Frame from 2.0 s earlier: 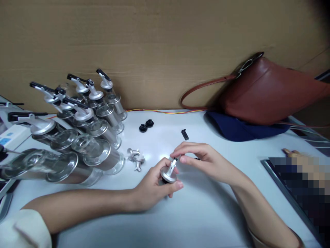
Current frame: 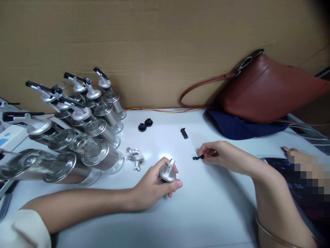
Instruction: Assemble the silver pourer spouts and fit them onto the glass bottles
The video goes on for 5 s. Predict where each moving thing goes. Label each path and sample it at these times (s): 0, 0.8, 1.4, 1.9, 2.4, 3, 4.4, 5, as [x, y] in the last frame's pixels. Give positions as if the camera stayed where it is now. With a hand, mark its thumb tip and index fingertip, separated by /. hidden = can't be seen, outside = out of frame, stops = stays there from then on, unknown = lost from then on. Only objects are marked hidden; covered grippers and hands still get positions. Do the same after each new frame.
silver pourer spout: [168, 172] [171, 175] [174, 159] [171, 167] [173, 167] [185, 147] [162, 162] [157, 166]
black round stopper: [163, 180] [166, 181] [167, 154] [166, 157] [166, 157] [175, 134] [150, 130] [150, 130]
left hand: [187, 183]/[173, 175] [186, 188]/[181, 178] [170, 158]/[166, 158] [163, 158]/[157, 169] [168, 155]/[157, 178] [174, 134]/[169, 137] [153, 179]/[155, 156] [154, 178]/[152, 158]
right hand: [205, 159]/[200, 159] [163, 172]/[181, 176] [173, 150]/[181, 169] [175, 169]/[180, 186] [179, 174]/[176, 172] [192, 145]/[199, 165] [166, 167]/[169, 171] [167, 173]/[164, 173]

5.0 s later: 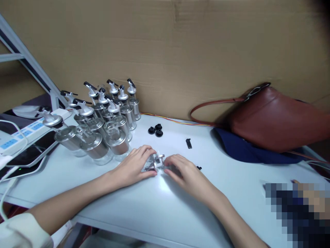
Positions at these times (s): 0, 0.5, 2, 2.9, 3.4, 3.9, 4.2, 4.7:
glass bottle with steel sleeve: [70, 141] [70, 141] [97, 171] [60, 169] [70, 169] [131, 199] [160, 203] [179, 211]
glass bottle with steel sleeve: [118, 143] [118, 143] [112, 145] [72, 148] [89, 143] stops
glass bottle with steel sleeve: [95, 147] [95, 147] [83, 138] [59, 133] [71, 132] stops
silver pourer spout: [52, 119] [52, 119] [76, 156] [23, 152] [30, 162] [123, 197] [167, 204] [199, 227]
black spout lever: [44, 109] [44, 109] [73, 147] [13, 145] [19, 159] [122, 186] [167, 193] [200, 216]
left hand: [155, 172]/[157, 155] [157, 172]/[159, 155] [100, 158]/[101, 141] [60, 152]/[58, 134] [68, 153]/[55, 144] [124, 218]/[138, 176] [157, 216]/[169, 180] [201, 243]/[211, 201]
right hand: [167, 169]/[165, 169] [168, 168]/[166, 163] [119, 154]/[118, 138] [76, 168]/[82, 138] [99, 167]/[103, 139] [135, 212]/[136, 173] [170, 220]/[165, 181] outside/[180, 202]

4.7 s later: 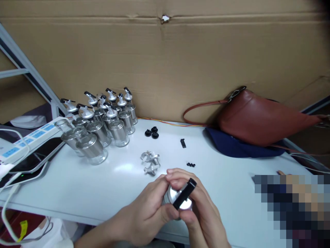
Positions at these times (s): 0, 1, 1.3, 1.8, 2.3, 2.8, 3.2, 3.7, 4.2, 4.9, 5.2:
glass bottle with steel sleeve: [173, 200] [160, 206] [117, 162] [112, 145] stops
silver pourer spout: [181, 198] [201, 171] [193, 179] [186, 182] [179, 189] [176, 188] [179, 193] [172, 202] [177, 187] [182, 196] [182, 196]
black spout lever: [185, 194] [205, 159] [197, 169] [189, 173] [179, 177] [175, 174] [176, 181] hidden hidden [176, 183] [177, 185]
black round stopper: hidden [199, 181] [193, 187] [185, 190] [179, 197] [174, 194] [174, 201] [174, 210] [176, 196] [186, 202] [179, 200]
left hand: [183, 210]/[196, 184] [155, 219]/[175, 194] [108, 147]/[114, 141] [106, 130]/[104, 122] [173, 187]/[177, 164] [177, 183]/[180, 171] [179, 190]/[181, 182] [172, 179]/[170, 189] [174, 175]/[174, 171] [179, 190]/[181, 188] [177, 188]/[181, 188]
right hand: [185, 217]/[168, 184] [212, 174]/[192, 165] [198, 181]/[187, 173] [188, 185]/[180, 177] [185, 188]/[175, 178] [176, 191]/[169, 177] [171, 194]/[172, 192] [167, 202]/[166, 198] [183, 192]/[180, 183] [189, 191]/[181, 192] [178, 191]/[178, 189]

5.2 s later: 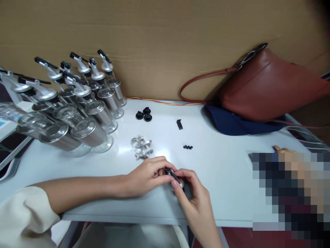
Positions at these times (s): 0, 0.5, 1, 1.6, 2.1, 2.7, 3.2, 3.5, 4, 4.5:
silver pourer spout: [178, 183] [165, 181] [167, 173] [166, 170] [171, 168] [171, 161] [167, 156] [167, 157] [165, 157] [170, 162]
black spout lever: [173, 175] [188, 162] [191, 125] [188, 123] [185, 123] [182, 124] stops
small black spout tip: hidden hidden [164, 164] [162, 158] [176, 161] [176, 152] [174, 149] [173, 148] [171, 149] hidden
black round stopper: [175, 189] [163, 188] [163, 182] [163, 176] [168, 172] [168, 164] [164, 158] [165, 160] [161, 161] hidden
left hand: [173, 176]/[177, 175] [171, 167]/[172, 173] [173, 171]/[165, 161] [170, 163]/[164, 161] [171, 164]/[168, 162] [171, 166]/[168, 159] [164, 154]/[167, 156] [168, 159]/[166, 156] [172, 171]/[163, 157] [173, 170]/[170, 163]
right hand: [174, 179]/[174, 176] [195, 166]/[188, 166] [196, 124]/[195, 130] [193, 129]/[185, 130] [191, 128]/[184, 121] [173, 149]/[173, 154] [171, 145]/[173, 153] [170, 145]/[172, 151] [168, 144]/[170, 152] [165, 149]/[178, 164]

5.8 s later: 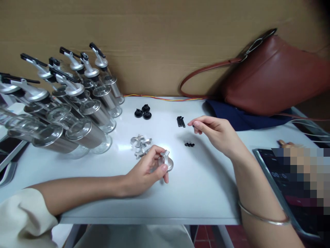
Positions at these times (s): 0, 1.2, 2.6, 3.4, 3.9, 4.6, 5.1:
silver pourer spout: [166, 162] [167, 162] [174, 144] [171, 136] [171, 131] [159, 143] [158, 149]
black round stopper: hidden hidden [168, 144] [157, 134] [140, 121] stops
left hand: [168, 166]/[165, 161] [171, 167]/[166, 160] [165, 148]/[167, 143] [154, 120]/[146, 138] [135, 122]/[139, 122] [149, 164]/[150, 138] [144, 161]/[152, 144]
right hand: [189, 124]/[189, 128] [198, 148]/[194, 147] [172, 136]/[176, 152] [183, 135]/[175, 136] [177, 133]/[170, 132] [169, 148]/[160, 142] [165, 156]/[157, 146]

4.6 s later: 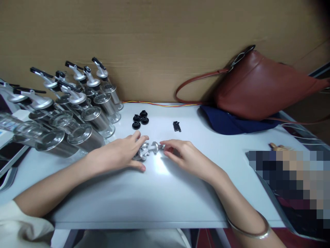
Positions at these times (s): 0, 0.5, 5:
silver pourer spout: [156, 147] [154, 152] [132, 154]
glass bottle with pourer spout: [96, 121] [96, 121] [61, 157]
left hand: [146, 167]/[147, 142] [142, 164]/[149, 149] outside/[24, 104]
right hand: [165, 152]/[157, 146] [162, 159]/[153, 150] [85, 211]/[87, 175]

